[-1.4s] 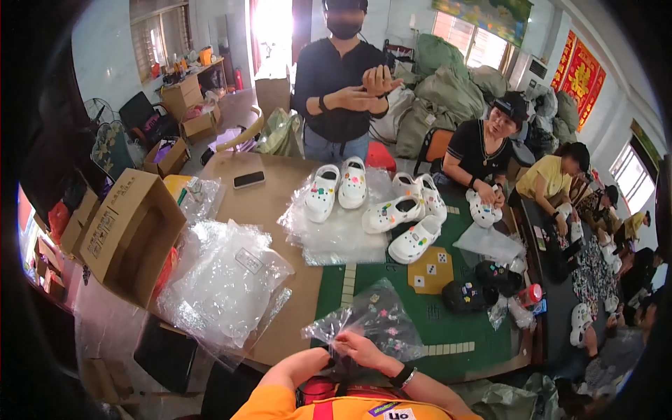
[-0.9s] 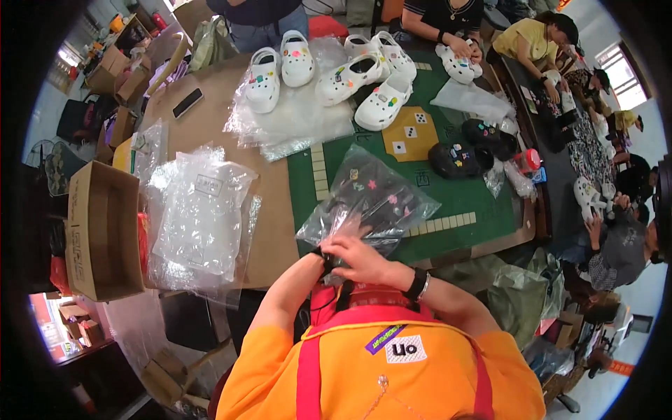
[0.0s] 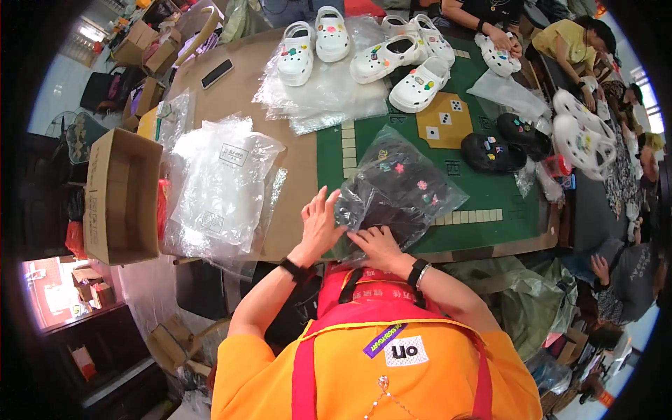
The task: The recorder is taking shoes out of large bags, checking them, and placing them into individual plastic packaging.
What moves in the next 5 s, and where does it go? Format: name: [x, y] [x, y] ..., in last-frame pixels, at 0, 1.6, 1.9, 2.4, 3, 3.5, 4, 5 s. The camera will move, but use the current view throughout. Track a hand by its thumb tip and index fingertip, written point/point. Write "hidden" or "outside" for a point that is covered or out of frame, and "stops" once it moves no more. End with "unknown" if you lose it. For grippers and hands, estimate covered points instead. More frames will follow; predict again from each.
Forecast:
bagged pair of black clogs: [397, 191] [389, 240] [389, 238] [395, 243] [412, 238] [437, 289] [527, 341] [542, 306]
large green woven sack: [509, 307] [509, 307] [509, 307] [509, 307] [509, 307] [509, 307] [509, 307] [533, 322]
left hand: [339, 219]/[339, 191] [410, 273]/[420, 216] [418, 265]/[419, 224] [410, 258]/[434, 239] [441, 272]/[441, 264] [437, 296]/[451, 281] [517, 337]/[547, 327] [538, 268]/[536, 267]
right hand: [367, 262]/[355, 233] [421, 224]/[419, 225] [411, 231]/[414, 228] [394, 251]/[398, 249] [422, 281]/[458, 241] [444, 283]/[450, 273] [523, 357]/[529, 351] [537, 326]/[539, 326]

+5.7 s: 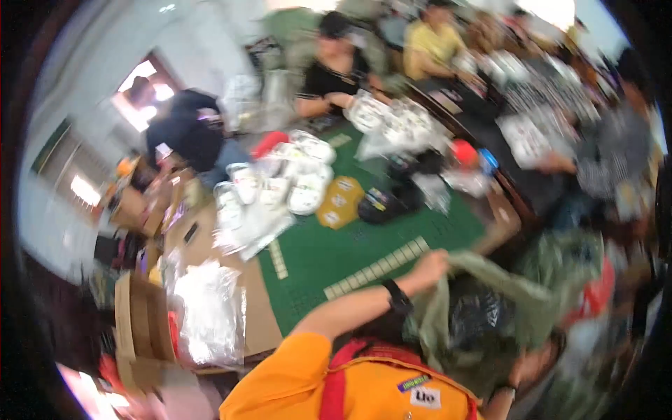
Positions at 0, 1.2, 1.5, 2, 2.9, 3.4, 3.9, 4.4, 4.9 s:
large green woven sack: [483, 320] [485, 311] [482, 308] [487, 312] [477, 304] stops
pair of black clogs with charms: [399, 187] [399, 187] [399, 187] [399, 187] [399, 187] [399, 187] [399, 187] [403, 172] [414, 184]
left hand: [443, 266]/[444, 262] [444, 270]/[441, 248] [427, 271]/[433, 243] [403, 297]/[415, 282] [320, 292]/[324, 286] [314, 281]/[317, 275] [302, 286]/[304, 281] [299, 285]/[301, 283] [303, 292]/[302, 291]
right hand: [530, 339]/[547, 332] [572, 327]/[582, 322] [583, 311]/[595, 305] [592, 287]/[607, 282] [399, 256]/[406, 234] [374, 61]/[385, 45] [399, 193]/[404, 188] [399, 184]/[411, 183] [426, 174]/[433, 168]

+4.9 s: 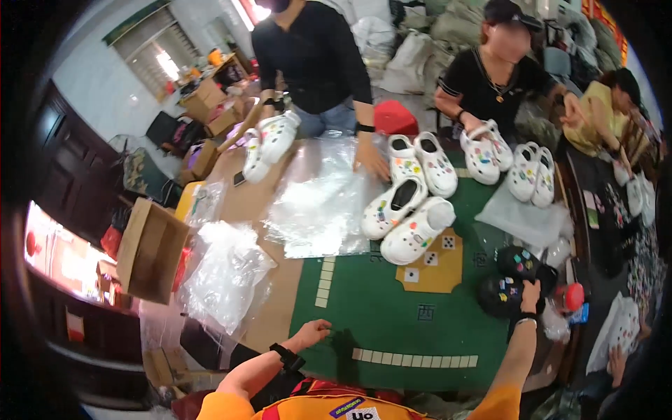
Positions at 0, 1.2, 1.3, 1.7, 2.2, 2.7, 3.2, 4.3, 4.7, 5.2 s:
pair of black clogs with charms: [514, 283] [421, 299] [424, 298] [386, 320] [325, 306] [299, 303] [294, 323] stops
clear plastic shoe bag: [226, 273] [226, 273] [226, 273] [226, 273] [226, 273] [241, 266] [223, 283] [285, 286] [281, 303] [270, 319]
left hand: [334, 331]/[335, 325] [365, 335]/[369, 330] [356, 335]/[361, 330] [318, 332]/[321, 324] [297, 310]/[295, 294] [247, 305]/[248, 301] [235, 307]/[236, 306] [283, 316]/[285, 287] [251, 285]/[252, 271] [244, 323]/[253, 327]
right hand: [532, 285]/[541, 281] [431, 320]/[446, 309] [424, 314]/[445, 306] [400, 328]/[411, 323] [355, 320]/[371, 308] [352, 327]/[358, 318] [338, 306]/[341, 303] [292, 319]/[296, 304] [291, 343]/[299, 330] [325, 327]/[328, 323]

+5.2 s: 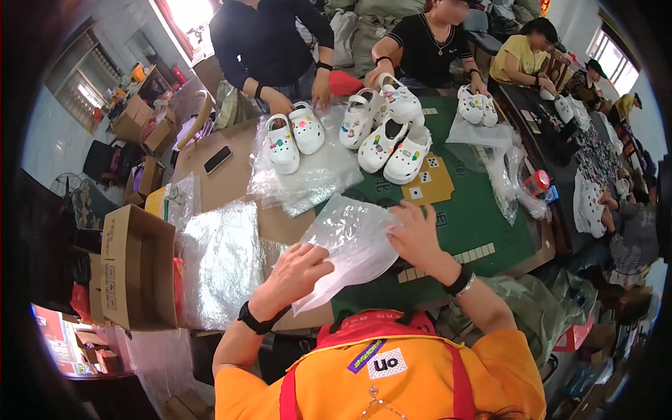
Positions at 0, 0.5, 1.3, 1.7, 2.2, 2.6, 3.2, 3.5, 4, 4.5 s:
pair of black clogs with charms: [372, 235] [372, 235] [374, 232] [373, 232] [363, 239] [414, 273] [355, 253] stops
clear plastic shoe bag: [349, 244] [400, 193] [475, 197] [458, 200] [448, 225] [451, 214] [484, 195] [481, 190] [457, 208] [450, 214]
left hand: [317, 268]/[332, 264] [334, 194]/[342, 176] [369, 249]/[358, 239] [386, 247]/[363, 242] [349, 250]/[348, 247] [374, 284]/[386, 273] [338, 263]/[332, 258] [345, 273]/[331, 257] [346, 272]/[332, 259] [348, 264]/[337, 261]
right hand: [392, 234]/[393, 229] [469, 189]/[472, 177] [526, 208]/[529, 197] [488, 225]/[499, 201] [456, 265]/[463, 242] [447, 258]/[455, 230] [491, 234]/[512, 217] [489, 215]/[512, 196] [456, 247]/[468, 224] [449, 248]/[457, 228]

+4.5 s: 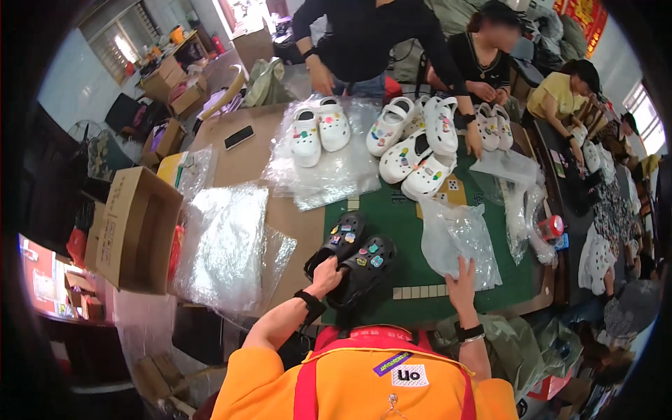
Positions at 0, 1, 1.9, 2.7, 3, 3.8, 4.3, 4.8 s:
pair of black clogs with charms: [351, 260] [405, 267] [404, 262] [403, 264] [426, 261] [456, 238] [447, 251] [452, 206]
clear plastic shoe bag: [459, 241] [477, 244] [447, 237] [438, 236] [446, 235] [452, 250] [453, 251] [457, 220]
left hand: [347, 269]/[337, 263] [386, 266]/[385, 256] [384, 261]/[385, 253] [378, 230]/[376, 229] [404, 226]/[397, 225] [404, 199]/[392, 214] [409, 206]/[396, 220] [396, 167]/[388, 178]
right hand: [449, 274]/[462, 257] [452, 285]/[449, 261] [420, 301]/[423, 281] [422, 294]/[420, 290] [446, 294]/[437, 286] [517, 254]/[509, 265] [521, 268]/[511, 271] [532, 235]/[522, 241]

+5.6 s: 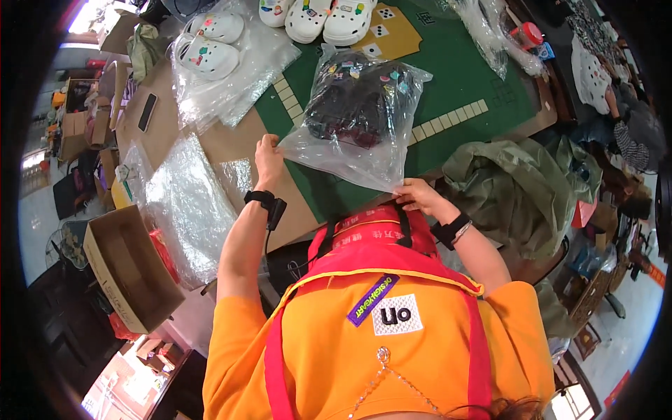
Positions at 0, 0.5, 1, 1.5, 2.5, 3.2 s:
large green woven sack: [506, 194] [506, 194] [506, 194] [506, 194] [506, 194] [524, 215]
pair of black clogs with charms: [359, 103] [359, 104] [359, 104] [359, 104] [369, 106] [398, 136]
clear plastic shoe bag: [357, 121] [356, 118] [359, 120] [357, 119] [360, 113] [388, 137]
left hand: [279, 149]/[279, 139] [400, 195]/[397, 187] [339, 170]/[343, 166] [287, 148]/[277, 151] [341, 114]/[352, 119] [329, 129]/[334, 126]
right hand: [395, 189]/[393, 189] [402, 189]/[401, 182] [414, 180]/[410, 168] [407, 184]/[401, 176] [353, 195]/[351, 181] [517, 226]/[523, 228]

